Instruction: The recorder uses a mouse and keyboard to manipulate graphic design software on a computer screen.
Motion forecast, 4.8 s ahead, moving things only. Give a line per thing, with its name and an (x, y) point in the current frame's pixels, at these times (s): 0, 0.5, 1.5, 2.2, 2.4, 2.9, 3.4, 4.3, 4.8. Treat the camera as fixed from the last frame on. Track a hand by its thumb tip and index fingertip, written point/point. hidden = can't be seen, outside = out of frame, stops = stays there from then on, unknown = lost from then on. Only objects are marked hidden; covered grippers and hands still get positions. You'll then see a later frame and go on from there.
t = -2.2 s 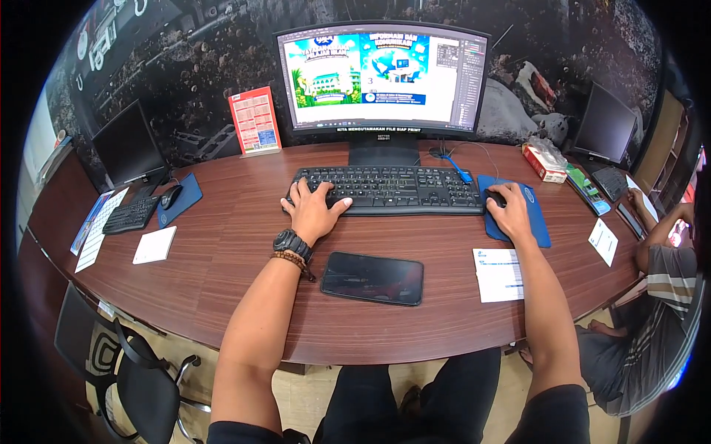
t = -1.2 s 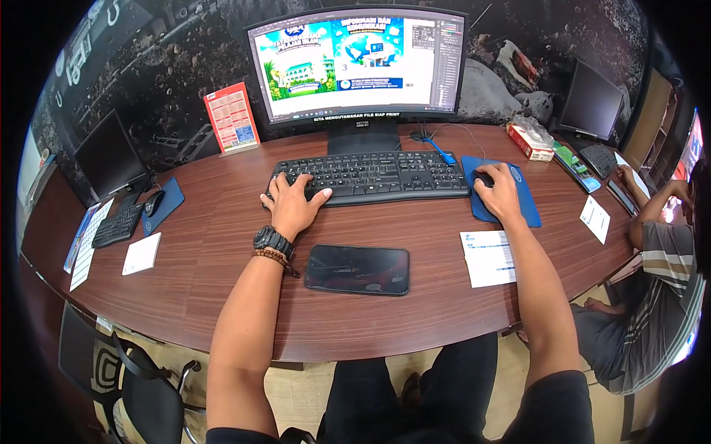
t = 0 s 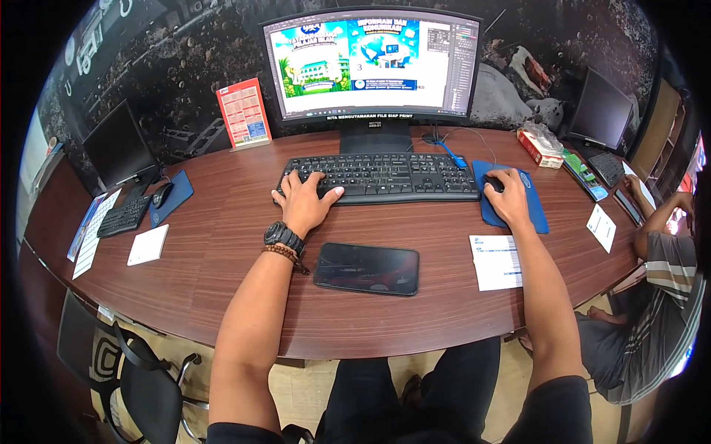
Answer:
left hand: (341, 191)/(320, 178) (328, 187)/(300, 184) (329, 188)/(299, 183) (340, 191)/(304, 172) stops

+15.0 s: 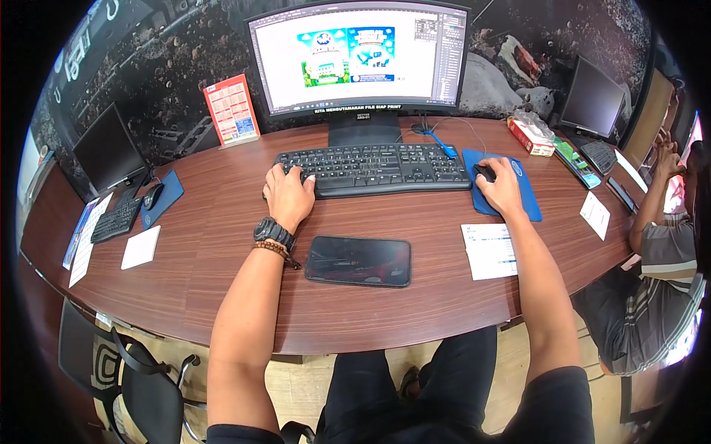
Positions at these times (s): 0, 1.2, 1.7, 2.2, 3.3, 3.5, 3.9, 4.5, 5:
left hand: (312, 179)/(298, 170) (312, 181)/(293, 168) (312, 180)/(293, 168) (312, 182)/(293, 169) (327, 183)/(284, 167) stops

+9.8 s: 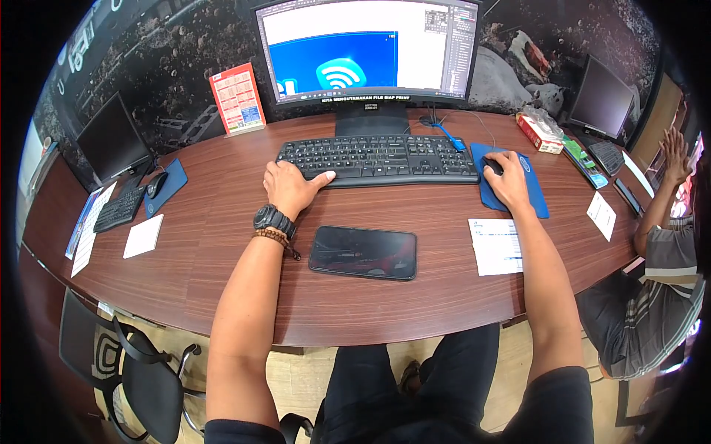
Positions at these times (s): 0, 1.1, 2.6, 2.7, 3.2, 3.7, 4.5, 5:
left hand: (331, 177)/(284, 172) (331, 176)/(285, 172) (335, 174)/(287, 161) (336, 175)/(288, 161) (338, 172)/(298, 158) (339, 173)/(300, 161) (337, 173)/(301, 162) (317, 171)/(296, 159)

